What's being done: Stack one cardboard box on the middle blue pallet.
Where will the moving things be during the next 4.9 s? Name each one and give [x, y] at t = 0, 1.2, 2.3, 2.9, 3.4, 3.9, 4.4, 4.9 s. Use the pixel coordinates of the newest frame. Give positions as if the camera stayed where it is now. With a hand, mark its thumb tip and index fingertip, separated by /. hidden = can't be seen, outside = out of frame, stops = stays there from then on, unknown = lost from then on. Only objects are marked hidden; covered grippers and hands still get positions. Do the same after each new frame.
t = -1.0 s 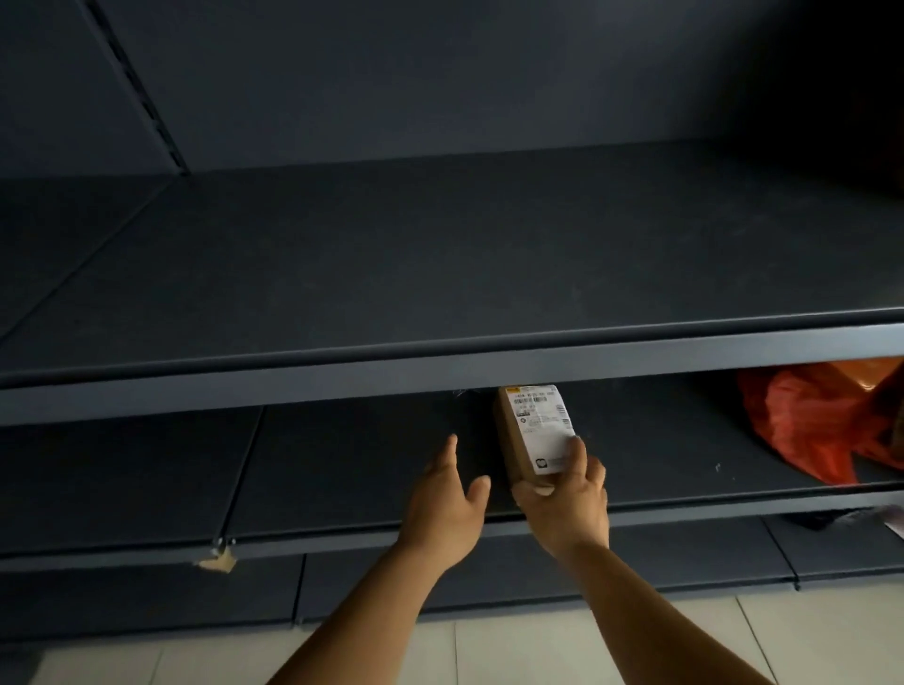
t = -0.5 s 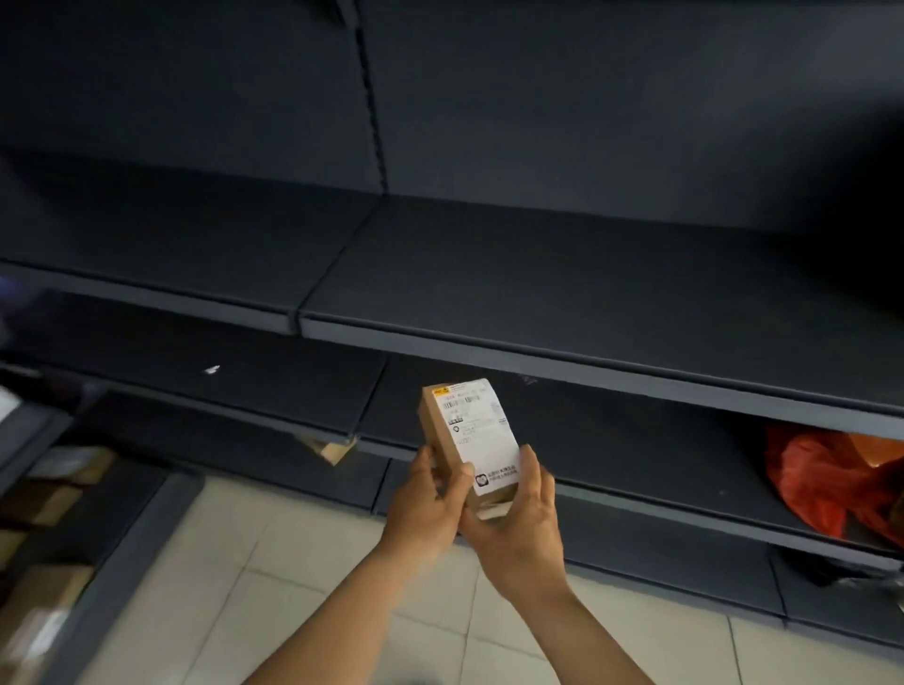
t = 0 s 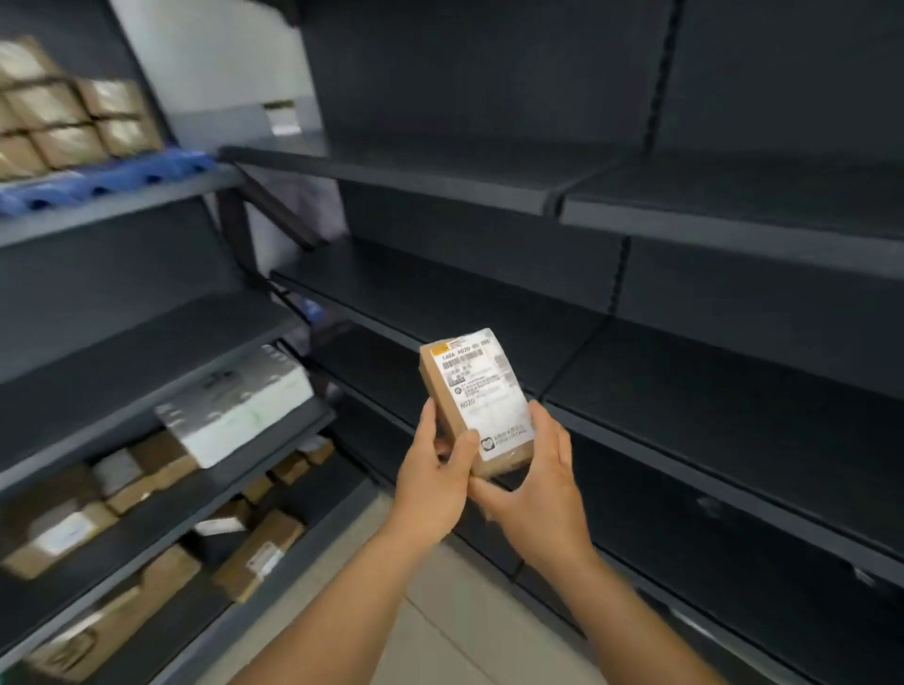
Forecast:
small cardboard box with white label: [477, 403] [75, 43] [83, 52] stops
left hand: [473, 430]/[452, 389] [24, 46]/outside outside [8, 124]/outside outside outside outside outside
right hand: [457, 475]/[529, 393] [69, 70]/[124, 23] [71, 40]/[96, 31] [111, 128]/[103, 50] [85, 87]/[92, 42] [72, 98]/[107, 32] [82, 56]/[99, 45] [78, 56]/[101, 46]

